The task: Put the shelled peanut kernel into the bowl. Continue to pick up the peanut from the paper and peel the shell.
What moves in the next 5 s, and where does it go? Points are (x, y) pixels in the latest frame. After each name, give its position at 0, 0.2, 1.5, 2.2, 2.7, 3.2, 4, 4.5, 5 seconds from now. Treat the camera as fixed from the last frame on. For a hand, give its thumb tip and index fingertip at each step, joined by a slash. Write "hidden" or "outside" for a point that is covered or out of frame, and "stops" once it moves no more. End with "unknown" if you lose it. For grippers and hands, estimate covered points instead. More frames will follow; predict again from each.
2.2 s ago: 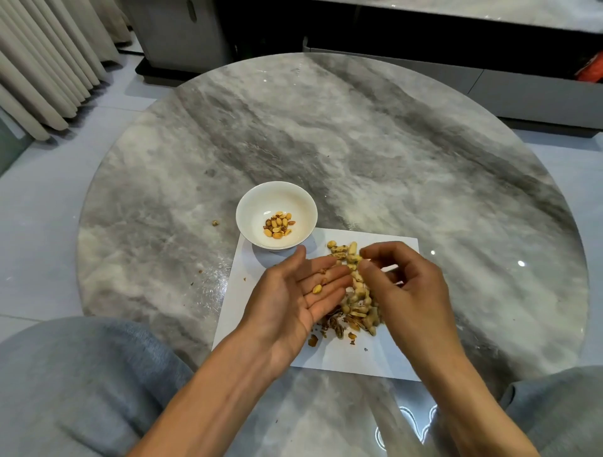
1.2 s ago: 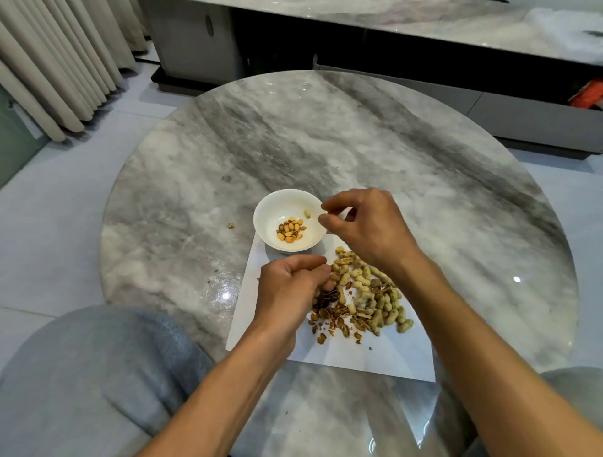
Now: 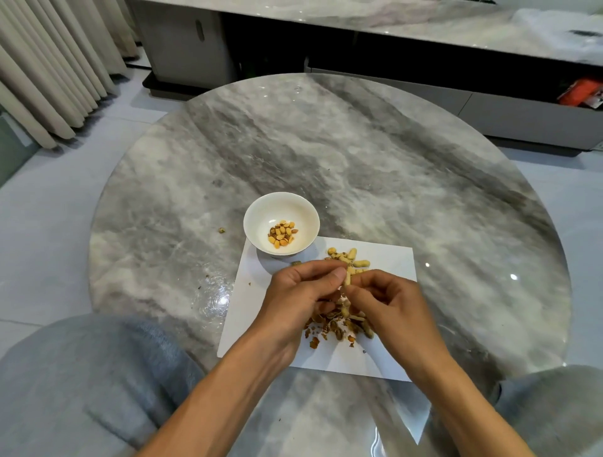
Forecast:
peanut pod: (347, 279) (347, 276) (353, 262) (353, 276) (352, 268) (350, 263) (332, 274) (329, 290) hidden
left hand: (343, 275)/(348, 266) (342, 275)/(345, 268) (353, 272)/(360, 251) (352, 280)/(365, 256) (349, 279)/(355, 255) (336, 269)/(345, 251) (328, 265)/(346, 263) (325, 299)/(335, 278) (331, 306)/(321, 256)
right hand: (346, 286)/(342, 295) (343, 283)/(336, 274) (351, 270)/(340, 262) (355, 281)/(353, 274) (358, 273)/(352, 269) (358, 268)/(353, 260) (339, 281)/(334, 272) (336, 290)/(338, 274) (327, 306)/(324, 298)

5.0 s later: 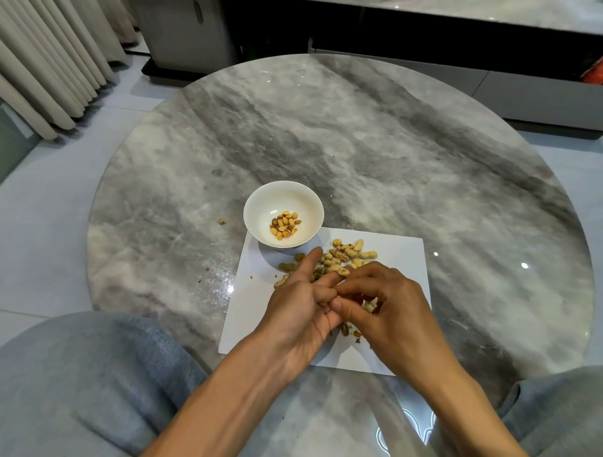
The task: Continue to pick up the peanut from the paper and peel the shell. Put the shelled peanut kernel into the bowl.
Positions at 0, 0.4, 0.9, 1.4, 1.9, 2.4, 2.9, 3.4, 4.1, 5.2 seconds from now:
left hand: (335, 301)/(325, 249) (326, 318)/(327, 258) (355, 281)/(369, 264) (360, 276)/(368, 270) (359, 276)/(368, 264) (358, 277)/(368, 271) (349, 273)/(356, 278) (357, 277)/(366, 263) (343, 282)/(359, 274) (294, 251)/(313, 253)
right hand: (331, 301)/(328, 293) (350, 290)/(351, 292) (362, 277)/(357, 291) (366, 271)/(359, 291) (366, 281)/(356, 288) (364, 273)/(354, 289) (362, 278)/(348, 290) (362, 274)/(353, 284) (352, 277)/(337, 279) (363, 307)/(356, 307)

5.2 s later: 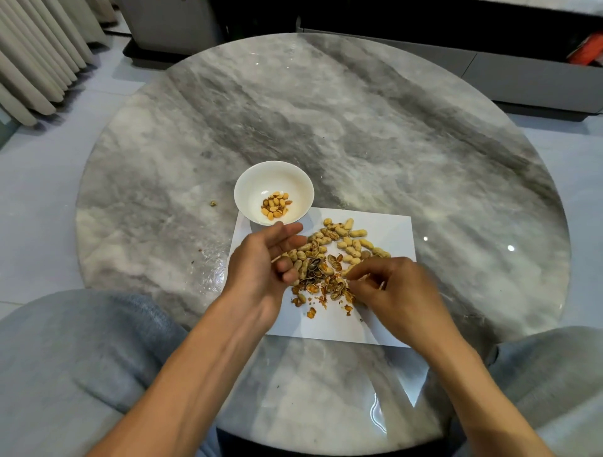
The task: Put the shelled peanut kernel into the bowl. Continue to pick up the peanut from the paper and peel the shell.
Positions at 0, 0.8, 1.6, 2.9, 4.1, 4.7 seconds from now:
peanut kernel with brown skin: hidden hidden (324, 208) (353, 239) stops
left hand: (286, 228)/(304, 230) (277, 219)/(300, 221) (273, 219)/(300, 222) (346, 246)/(357, 232) (340, 242)/(351, 231) (346, 243)/(353, 226)
right hand: (354, 281)/(346, 281) (316, 296)/(317, 301) (321, 216)/(315, 205) (350, 240)/(344, 257) (351, 242)/(342, 247) (352, 241)/(339, 241)

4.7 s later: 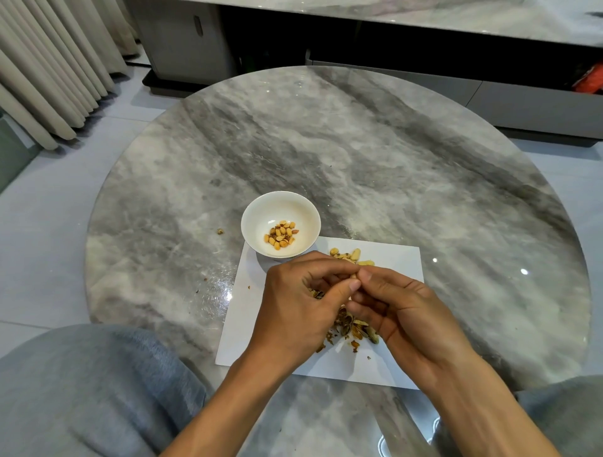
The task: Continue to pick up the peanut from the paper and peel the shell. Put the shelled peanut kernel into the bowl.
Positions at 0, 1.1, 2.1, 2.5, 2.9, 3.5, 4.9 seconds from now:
peanut kernel with brown skin: (356, 275) (364, 295) hidden hidden hidden hidden hidden
peanut pod: hidden hidden hidden hidden hidden outside (384, 325)
left hand: (353, 280)/(360, 263) (358, 296)/(372, 278) (318, 272)/(331, 266) (352, 329)/(353, 326) (351, 322)/(353, 315) (354, 322)/(354, 314) (374, 322)/(384, 309)
right hand: (359, 278)/(345, 276) (359, 280)/(337, 281) (400, 288)/(386, 282) (374, 331)/(372, 316) (388, 314)/(379, 314) (380, 414)/(395, 401) (382, 321)/(384, 315)

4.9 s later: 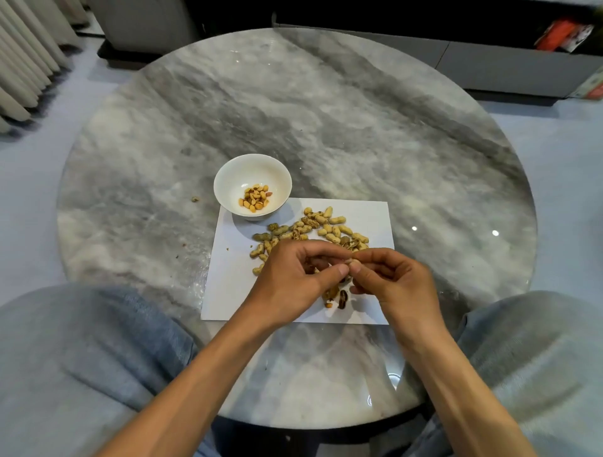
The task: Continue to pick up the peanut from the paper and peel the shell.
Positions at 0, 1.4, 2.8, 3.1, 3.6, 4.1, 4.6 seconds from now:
peanut pod: (350, 263) (353, 239) (350, 241) (347, 234) (348, 248) (347, 246) (344, 236)
left hand: (343, 266)/(351, 253) (345, 248)/(361, 249) (347, 249)/(351, 235) (344, 242)/(350, 222) (344, 256)/(356, 229) (344, 261)/(348, 236) (344, 254)/(347, 224)
right hand: (351, 265)/(352, 259) (359, 242)/(346, 234) (342, 253)/(330, 241) (345, 245)/(332, 233) (352, 255)/(344, 246) (350, 257)/(344, 246) (354, 246)/(344, 240)

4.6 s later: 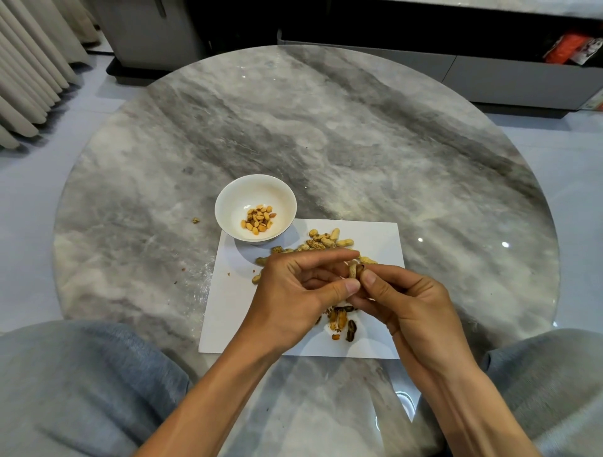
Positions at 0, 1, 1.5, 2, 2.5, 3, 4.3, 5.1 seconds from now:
peanut pod: (354, 269) (330, 292) (330, 292) (331, 281) hidden hidden hidden hidden
left hand: (353, 285)/(357, 253) (329, 289)/(345, 272) (329, 295)/(341, 268) (325, 294)/(331, 262) (315, 308)/(338, 273) (360, 292)/(374, 277) (348, 279)/(358, 269) (356, 282)/(364, 272)
right hand: (364, 278)/(353, 270) (368, 268)/(369, 261) (335, 299)/(328, 287) (326, 303)/(321, 292) (356, 284)/(357, 282) (365, 285)/(353, 295) (358, 285)/(342, 288) (364, 280)/(347, 272)

